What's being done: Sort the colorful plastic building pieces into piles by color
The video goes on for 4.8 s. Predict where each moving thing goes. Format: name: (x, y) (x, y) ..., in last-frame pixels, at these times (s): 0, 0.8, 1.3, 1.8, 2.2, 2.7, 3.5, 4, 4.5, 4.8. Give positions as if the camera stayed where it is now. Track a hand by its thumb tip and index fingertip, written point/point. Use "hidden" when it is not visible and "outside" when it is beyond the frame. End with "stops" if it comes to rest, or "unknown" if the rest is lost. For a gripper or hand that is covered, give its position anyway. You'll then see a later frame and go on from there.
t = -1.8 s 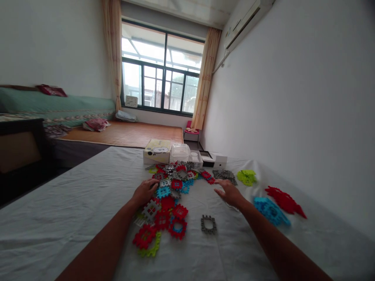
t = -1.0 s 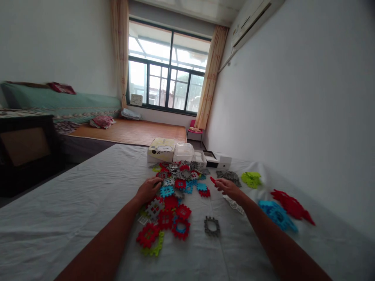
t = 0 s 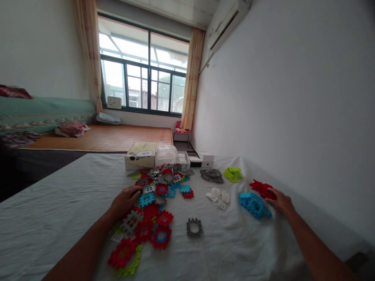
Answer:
red lattice tile: (187, 194) (191, 195) (258, 185) hidden hidden hidden hidden hidden hidden hidden
blue square tile: (185, 188) (185, 188) (185, 188) (185, 188) (181, 194) (253, 189) hidden hidden hidden hidden
red square tile: (165, 219) (165, 219) (165, 219) (165, 219) (165, 219) (165, 219) (165, 219) (224, 193) (275, 195) hidden
right hand: (267, 198)/(267, 190) (190, 203)/(188, 187) (258, 182)/(263, 184) unknown

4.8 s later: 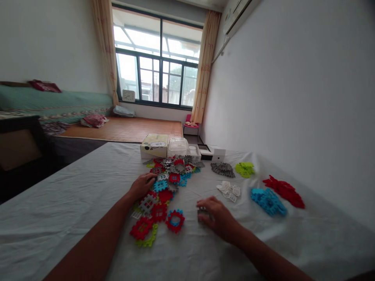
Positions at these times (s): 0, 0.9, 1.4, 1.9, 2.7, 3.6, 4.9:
blue open frame tile: (175, 220) (175, 220) (175, 220) (175, 220) (279, 199) hidden hidden
gray open frame tile: (203, 213) (203, 213) (203, 213) (203, 213) (203, 213) (213, 181) hidden

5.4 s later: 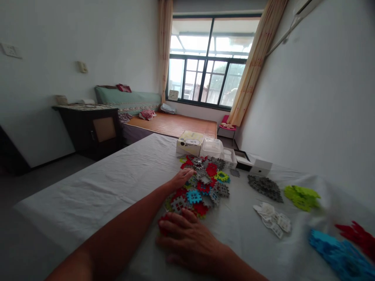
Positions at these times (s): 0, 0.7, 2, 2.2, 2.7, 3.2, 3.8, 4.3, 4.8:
lime green open frame tile: (172, 228) (172, 228) (227, 180) (271, 188) (305, 196) (297, 192) hidden hidden hidden
gray lattice tile: hidden hidden (221, 200) (221, 200) (221, 200) (221, 200) (223, 202) (258, 183) (261, 183)
left hand: (194, 172)/(197, 175) (200, 186)/(202, 179) (202, 186)/(207, 184) (202, 187)/(207, 186) (201, 186)/(207, 187) (201, 187)/(207, 189) (208, 219)/(210, 205) (207, 199)/(206, 198) (206, 198)/(205, 198)
right hand: (170, 260)/(159, 241) (226, 188)/(226, 180) (234, 182)/(235, 181) (277, 186)/(276, 185) (304, 198)/(307, 188) (296, 194)/(300, 185) (219, 208)/(216, 198) (262, 186)/(266, 184) (268, 179)/(270, 175)

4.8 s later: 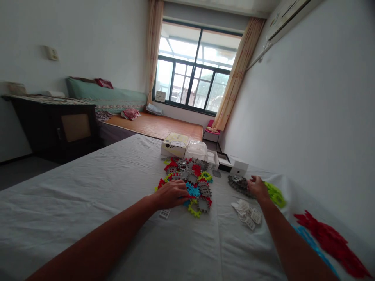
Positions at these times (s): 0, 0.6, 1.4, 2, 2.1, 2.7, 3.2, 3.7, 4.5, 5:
gray toothed tile: (204, 190) (204, 190) (208, 187) (244, 181) (243, 181) hidden hidden hidden hidden hidden
red toothed tile: (207, 202) (207, 202) (207, 202) (207, 202) (207, 202) (209, 199) (222, 190) (299, 208) hidden hidden
gray solid square tile: (203, 205) (203, 205) (203, 205) (203, 205) (203, 205) (203, 205) (203, 205) (203, 205) (219, 209) (230, 178)
right hand: (245, 178)/(247, 175) (214, 176)/(217, 176) (206, 192)/(206, 184) (243, 181)/(247, 176) (242, 179)/(244, 175) (208, 210)/(205, 194) (220, 187)/(220, 186) (300, 202)/(302, 204) (214, 220)/(211, 209) (233, 178)/(231, 179)

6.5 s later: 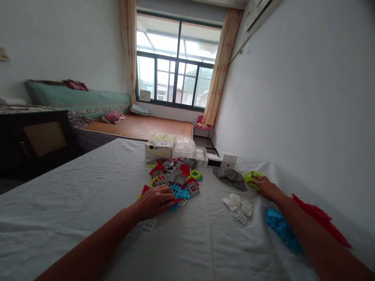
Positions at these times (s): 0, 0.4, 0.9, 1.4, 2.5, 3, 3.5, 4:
lime green building piece: (196, 174) (196, 174) (193, 175) (203, 180) hidden hidden hidden hidden
lime green building piece: hidden hidden hidden (195, 178) (195, 178) (216, 175) (265, 179) hidden
left hand: (175, 203)/(176, 204) (174, 203)/(176, 204) (173, 201)/(170, 206) (172, 200)/(167, 205) (172, 199)/(169, 205) (168, 195)/(164, 201) (169, 194)/(165, 200) (162, 186)/(165, 187)
right hand: (260, 190)/(249, 182) (263, 187)/(253, 182) (201, 181)/(194, 177) (206, 185)/(205, 184) (207, 184)/(202, 180) (218, 180)/(217, 179) (264, 178)/(264, 176) (176, 200)/(176, 188)

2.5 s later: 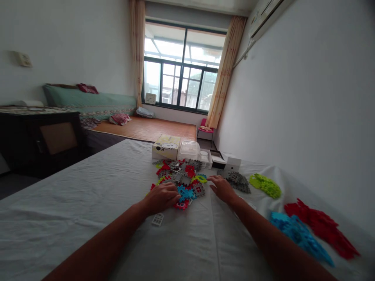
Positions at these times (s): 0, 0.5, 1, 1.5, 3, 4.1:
lime green building piece: (200, 179) (221, 176) (269, 182) hidden hidden hidden
left hand: (180, 197)/(176, 202) (176, 193)/(171, 199) (176, 192)/(172, 198) (170, 185)/(173, 186) (167, 183)/(169, 178) (174, 185)/(178, 181)
right hand: (212, 185)/(207, 180) (223, 181)/(221, 180) (268, 182)/(268, 179) (182, 199)/(182, 187) (196, 193)/(195, 190) (191, 182)/(188, 179)

